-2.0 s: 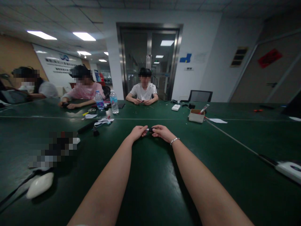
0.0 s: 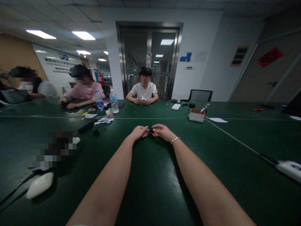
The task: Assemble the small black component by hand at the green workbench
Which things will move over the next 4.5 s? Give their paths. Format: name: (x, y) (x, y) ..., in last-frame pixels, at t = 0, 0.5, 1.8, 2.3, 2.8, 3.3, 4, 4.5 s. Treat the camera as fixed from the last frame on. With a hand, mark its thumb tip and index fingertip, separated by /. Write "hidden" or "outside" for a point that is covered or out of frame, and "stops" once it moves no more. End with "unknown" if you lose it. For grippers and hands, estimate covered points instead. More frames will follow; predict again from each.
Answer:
left hand: (149, 126)/(148, 133) (149, 126)/(147, 134) (150, 127)/(147, 130) (150, 126)/(147, 132) (149, 125)/(147, 133) (150, 127)/(148, 132) (151, 132)/(148, 129) (150, 127)/(149, 128)

